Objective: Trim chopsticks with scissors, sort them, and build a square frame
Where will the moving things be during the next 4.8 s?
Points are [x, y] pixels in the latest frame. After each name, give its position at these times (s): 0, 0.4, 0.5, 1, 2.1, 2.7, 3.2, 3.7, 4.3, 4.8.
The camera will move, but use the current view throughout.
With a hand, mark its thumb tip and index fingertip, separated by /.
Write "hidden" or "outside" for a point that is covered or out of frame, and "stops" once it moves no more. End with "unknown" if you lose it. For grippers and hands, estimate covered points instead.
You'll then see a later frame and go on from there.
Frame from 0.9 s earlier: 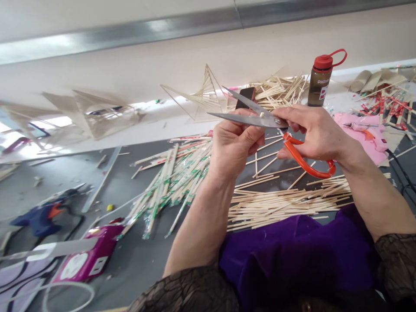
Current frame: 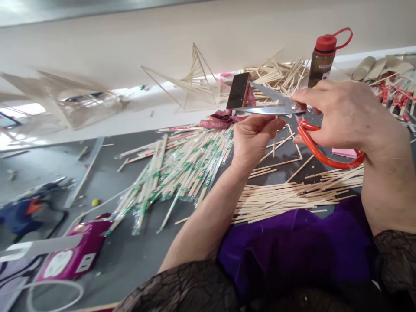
scissors with red and yellow handles: [300, 115] [295, 106] [289, 107] [277, 111] [289, 120] [282, 115] [282, 116] [288, 118] [291, 118] [287, 115]
single wooden chopstick: [274, 127] [265, 106] [256, 104] [246, 101] [247, 118] [241, 104] [244, 105] [245, 113] [248, 113] [250, 102]
left hand: [284, 121]/[282, 120] [270, 109]/[271, 113] [262, 106]/[266, 117] [245, 99]/[248, 105] [263, 113]/[260, 126] [245, 101]/[253, 109] [250, 101]/[251, 114] [264, 107]/[256, 123] [269, 110]/[262, 125] [255, 101]/[255, 108]
right hand: [301, 129]/[297, 115] [284, 134]/[279, 101] [277, 136]/[271, 100] [257, 143]/[257, 102] [278, 150]/[267, 113] [266, 145]/[263, 105] [267, 147]/[260, 108] [277, 152]/[266, 114] [281, 146]/[273, 121] [272, 143]/[266, 112]

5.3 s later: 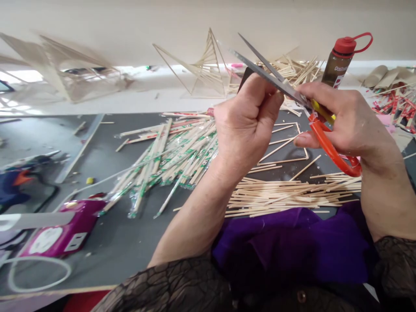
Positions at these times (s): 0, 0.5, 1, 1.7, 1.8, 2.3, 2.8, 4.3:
scissors with red and yellow handles: [309, 110] [310, 112] [314, 115] [307, 107] [312, 104] [350, 70] [299, 113] [293, 115]
single wooden chopstick: [276, 94] [279, 96] [268, 125] [278, 94] [279, 91] [294, 81] [272, 97] [262, 100]
left hand: [277, 94]/[277, 100] [300, 96]/[285, 111] [300, 104]/[287, 117] [286, 92]/[280, 102] [286, 93]/[280, 101] [277, 103]/[276, 112] [279, 96]/[277, 107] [283, 99]/[278, 109]
right hand: [287, 141]/[285, 105] [290, 146]/[287, 108] [297, 152]/[288, 117] [293, 130]/[290, 108] [296, 127]/[293, 105] [329, 103]/[327, 75] [286, 135]/[288, 111] [274, 144]/[277, 97]

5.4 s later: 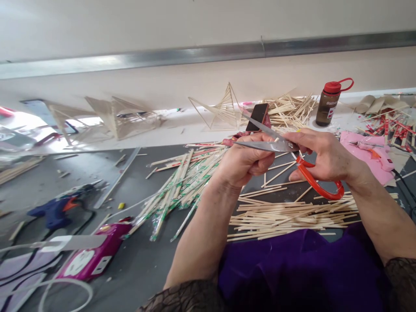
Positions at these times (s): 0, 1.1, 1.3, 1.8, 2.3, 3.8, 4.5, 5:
scissors with red and yellow handles: [295, 152] [292, 147] [293, 147] [297, 153] [290, 145] [292, 147] stops
single wooden chopstick: [269, 149] [266, 140] [267, 140] [270, 149] [268, 138] [265, 138] [266, 142] [269, 147]
left hand: [279, 150]/[271, 153] [273, 138]/[276, 142] [282, 137]/[275, 144] [281, 148]/[271, 157] [275, 136]/[272, 142] [272, 137]/[270, 145] [282, 139]/[274, 148] [286, 146]/[272, 154]
right hand: [285, 178]/[277, 141] [280, 172]/[279, 135] [280, 174]/[278, 137] [288, 180]/[279, 144] [279, 166]/[280, 141] [281, 170]/[279, 139] [280, 177]/[277, 138] [284, 179]/[276, 141]

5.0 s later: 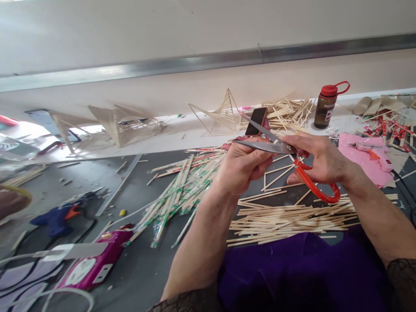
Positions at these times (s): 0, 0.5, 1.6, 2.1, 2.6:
scissors with red and yellow handles: [292, 153] [302, 139] [339, 157] [365, 154] [370, 183]
single wooden chopstick: [266, 152] [253, 149] [246, 149] [247, 150] [255, 152]
left hand: [283, 151]/[270, 158] [265, 132]/[266, 132] [261, 127]/[260, 124] [257, 128]/[257, 125] [266, 133]/[262, 130]
right hand: [283, 183]/[275, 145] [284, 153]/[288, 135] [336, 168]/[341, 151] [359, 168]/[367, 153] [372, 204]/[374, 182]

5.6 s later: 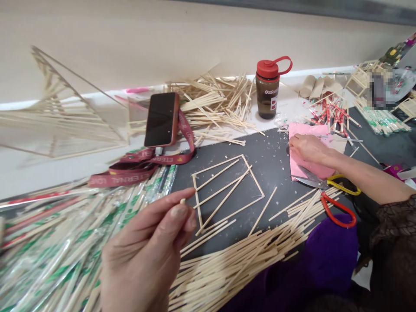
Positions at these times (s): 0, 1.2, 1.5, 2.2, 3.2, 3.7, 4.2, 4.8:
single wooden chopstick: [181, 217] [190, 215] [187, 217] [188, 216] [177, 217] [163, 226] [102, 227] hidden
left hand: [192, 202]/[189, 190] [198, 200]/[196, 189] [195, 201]/[194, 190] [196, 199]/[197, 189] [185, 200]/[193, 188] [171, 211]/[180, 196] [116, 198]/[126, 181] unknown

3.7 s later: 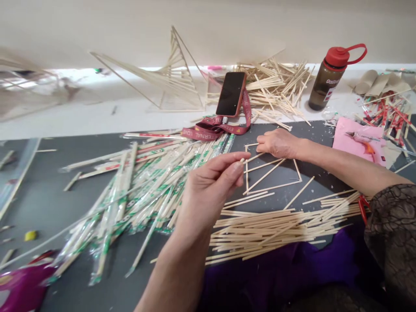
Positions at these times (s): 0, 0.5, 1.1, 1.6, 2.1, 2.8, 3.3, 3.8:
single wooden chopstick: [237, 172] [221, 155] [194, 122] [169, 117] [178, 123] [211, 145] [258, 149] [260, 148]
bunch of three wooden chopsticks: [263, 166] [263, 166] [263, 166] [263, 166] [263, 166] [262, 182] [277, 146] [278, 123]
left hand: [244, 163]/[248, 155] [232, 137]/[237, 128] [198, 103]/[200, 83] [176, 100]/[164, 74] [178, 96]/[174, 83] [211, 104]/[217, 98] [264, 118]/[270, 120] [251, 112]/[270, 109]
right hand: [263, 149]/[264, 152] [262, 146]/[262, 146] [282, 134]/[277, 138] [286, 130]/[282, 132] [276, 151]/[271, 150] [276, 166]/[278, 169] [277, 129]/[279, 135] [265, 130]/[260, 131]

